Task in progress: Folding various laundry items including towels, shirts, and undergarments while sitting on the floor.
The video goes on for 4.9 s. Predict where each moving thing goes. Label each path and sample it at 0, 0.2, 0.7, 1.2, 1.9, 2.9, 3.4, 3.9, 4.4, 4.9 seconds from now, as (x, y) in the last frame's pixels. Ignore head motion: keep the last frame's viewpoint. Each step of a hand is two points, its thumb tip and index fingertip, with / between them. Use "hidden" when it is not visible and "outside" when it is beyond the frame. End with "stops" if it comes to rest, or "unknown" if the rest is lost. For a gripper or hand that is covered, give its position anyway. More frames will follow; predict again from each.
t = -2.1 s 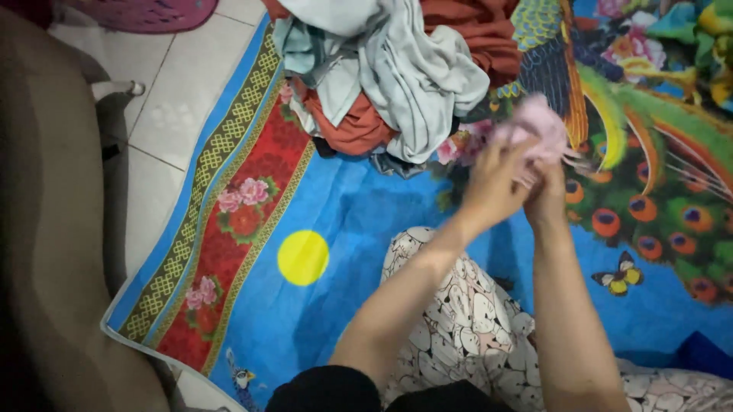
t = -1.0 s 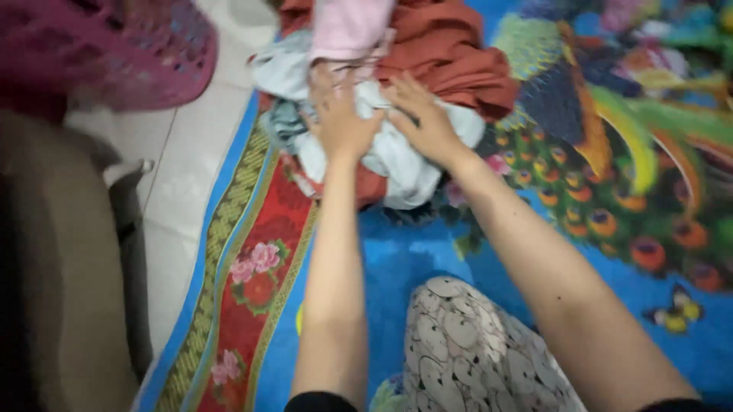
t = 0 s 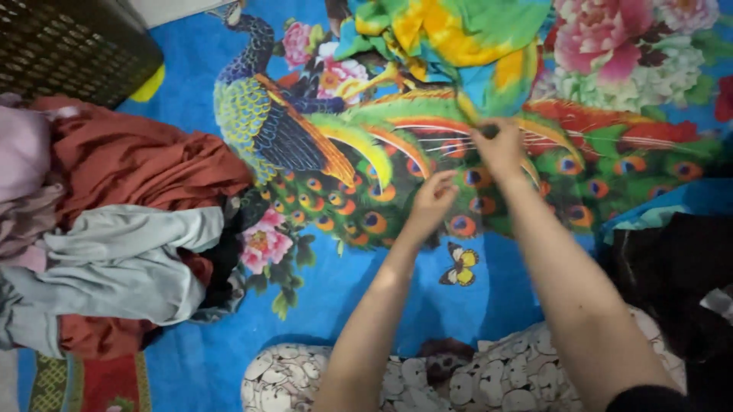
pile of rust-red and pale blue clothes: (120, 235) (120, 235) (120, 235) (120, 235) (120, 235) (164, 281) (156, 277) (168, 269) stops
green, yellow and blue tie-dye cloth: (458, 46) (447, 71) (415, 154) (307, 209) (140, 204) (149, 177) (126, 179) (105, 160) stops
left hand: (455, 187)/(453, 170) (406, 171)/(411, 167) (398, 207)/(385, 181) (260, 269)/(237, 238) outside (132, 268)/(83, 255) (121, 265)/(63, 250) (278, 232)/(262, 212) (654, 369)/(685, 344) outside
right hand: (471, 132)/(479, 126) (440, 170)/(449, 166) (433, 223)/(455, 182) (283, 243)/(287, 203) unknown

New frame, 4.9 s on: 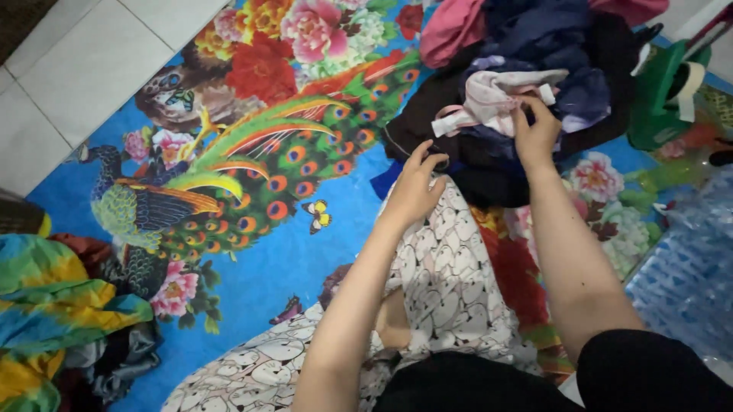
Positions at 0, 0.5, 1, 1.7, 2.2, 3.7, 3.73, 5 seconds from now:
pale pink undergarment with straps: (502, 101) (617, 123) (587, 204) (582, 214) stops
navy floral garment: (544, 57) (544, 57) (561, 96) (485, 106) (411, 146) (246, 88) stops
bright pink garment: (458, 29) (458, 29) (458, 29) (458, 29) (458, 29) (514, 5) (517, 5) (364, 97)
left hand: (444, 180)/(446, 158) (506, 174)/(510, 157) (518, 140)/(490, 97) (438, 161)/(448, 181) (374, 194)/(373, 154) (393, 88)/(399, 81) (398, 87)/(404, 80) (365, 111)/(346, 102)
right hand: (514, 109)/(518, 98) (604, 134)/(604, 139) (614, 201)/(623, 195) (474, 160)/(465, 135) (400, 166)/(392, 137) (520, 28)/outside (526, 29)/outside (384, 130)/(383, 117)

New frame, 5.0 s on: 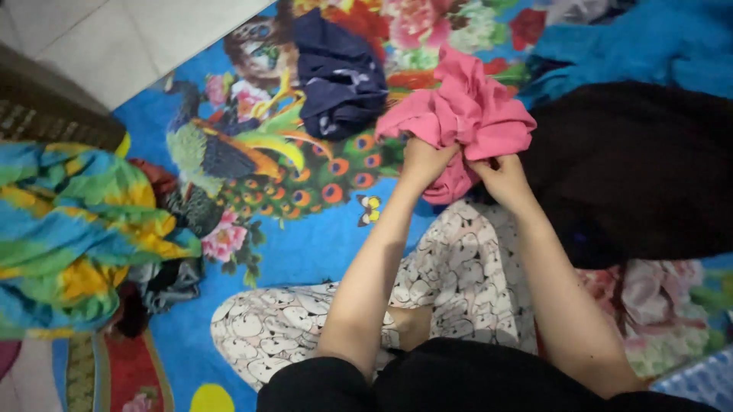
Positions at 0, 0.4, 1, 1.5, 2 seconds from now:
bright pink garment: (460, 117) (322, 49) (349, 53) (322, 59) (322, 59)
left hand: (462, 142)/(443, 124) (372, 109)/(346, 85) (360, 120)/(364, 114) (360, 110)/(351, 107) (516, 141)/(515, 124)
right hand: (472, 161)/(474, 146) (399, 137)/(399, 107) (378, 124)/(376, 110) (427, 123)/(425, 108) outside

